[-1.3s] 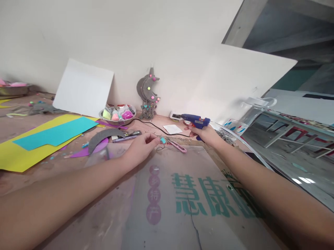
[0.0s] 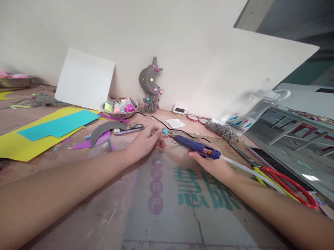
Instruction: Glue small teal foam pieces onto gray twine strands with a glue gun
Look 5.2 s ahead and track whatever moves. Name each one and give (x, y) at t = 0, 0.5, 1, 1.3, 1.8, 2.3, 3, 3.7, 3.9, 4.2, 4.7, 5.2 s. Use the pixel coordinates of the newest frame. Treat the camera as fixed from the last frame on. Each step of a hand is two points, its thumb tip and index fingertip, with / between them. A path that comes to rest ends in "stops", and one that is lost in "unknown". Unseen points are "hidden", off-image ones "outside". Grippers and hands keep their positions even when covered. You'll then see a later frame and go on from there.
blue hot glue gun: (199, 147) (196, 147) (197, 146) (196, 146) (196, 146) (197, 147) (198, 146) (212, 125) (205, 115) (188, 117) stops
right hand: (188, 151)/(192, 153) (186, 151)/(191, 152) (185, 151)/(191, 152) (186, 150)/(192, 152) (185, 151)/(192, 153) (186, 151)/(195, 153) (186, 149)/(195, 152) (202, 131)/(198, 139) (198, 119)/(196, 124) (186, 121)/(188, 122) (193, 133)/(196, 124) (165, 140)/(162, 129)

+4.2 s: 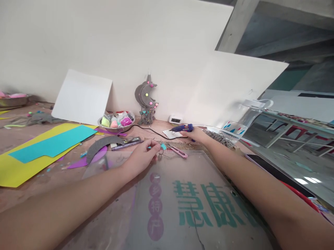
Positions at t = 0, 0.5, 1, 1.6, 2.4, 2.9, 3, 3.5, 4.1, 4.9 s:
right hand: (181, 132)/(184, 132) (189, 144)/(191, 134) (161, 153)/(158, 141) (167, 149)/(168, 153) (168, 149)/(168, 154) (168, 148)/(167, 153) (170, 146)/(168, 145) (166, 153)/(164, 154) (173, 143)/(168, 150) (167, 148)/(167, 152)

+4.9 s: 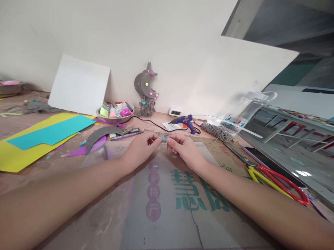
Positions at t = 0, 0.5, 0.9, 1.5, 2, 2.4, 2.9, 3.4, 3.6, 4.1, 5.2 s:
left hand: (162, 138)/(159, 146) (160, 135)/(158, 143) (160, 134)/(157, 141) (160, 134)/(157, 143) (161, 135)/(159, 143) (164, 142)/(162, 146) (165, 145)/(162, 150) (165, 142)/(161, 146) (161, 135)/(163, 136) (162, 138)/(163, 140) (162, 136)/(162, 142)
right hand: (167, 139)/(166, 143) (173, 133)/(174, 143) (165, 143)/(165, 144) (163, 145)/(165, 148) (164, 144)/(165, 147) (167, 140)/(166, 144) (166, 142)/(165, 141) (169, 138)/(167, 141) (167, 140)/(166, 143) (167, 141)/(166, 144) (166, 141)/(166, 146)

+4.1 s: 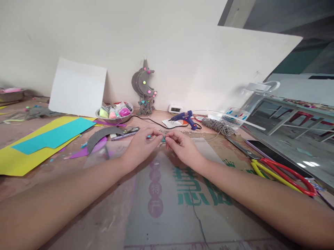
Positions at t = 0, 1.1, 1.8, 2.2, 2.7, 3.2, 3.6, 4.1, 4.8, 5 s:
left hand: (161, 136)/(162, 138) (161, 134)/(162, 139) (161, 135)/(161, 140) (161, 136)/(162, 141) (152, 131)/(152, 139) (159, 136)/(160, 136) (155, 135)/(160, 134) (162, 135)/(163, 139) (160, 134)/(163, 139) (164, 137)/(164, 139)

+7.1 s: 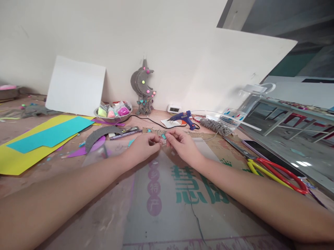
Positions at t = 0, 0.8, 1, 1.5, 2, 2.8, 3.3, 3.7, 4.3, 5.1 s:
left hand: (161, 144)/(161, 148) (161, 135)/(162, 137) (162, 136)/(162, 141) (160, 133)/(162, 140) (155, 130)/(155, 139) (162, 135)/(161, 140) (157, 130)/(161, 136) (161, 136)/(160, 141) (161, 133)/(159, 140) (161, 134)/(157, 141)
right hand: (167, 135)/(166, 139) (165, 136)/(165, 140) (166, 136)/(165, 139) (166, 134)/(167, 142) (167, 134)/(169, 142) (167, 135)/(167, 142) (167, 135)/(167, 141) (166, 135)/(167, 141) (173, 125)/(170, 128) (182, 134)/(177, 134)

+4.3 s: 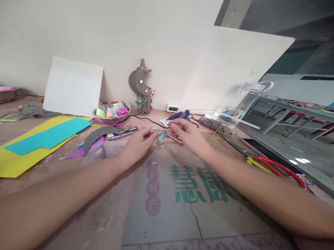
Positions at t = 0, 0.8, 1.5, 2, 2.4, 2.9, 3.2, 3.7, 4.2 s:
small pink-handled snips: (175, 139) (174, 134) (183, 120) (212, 98) (244, 73) (169, 136) stops
right hand: (171, 124)/(169, 127) (181, 133)/(175, 133) (185, 117)/(180, 122) unknown

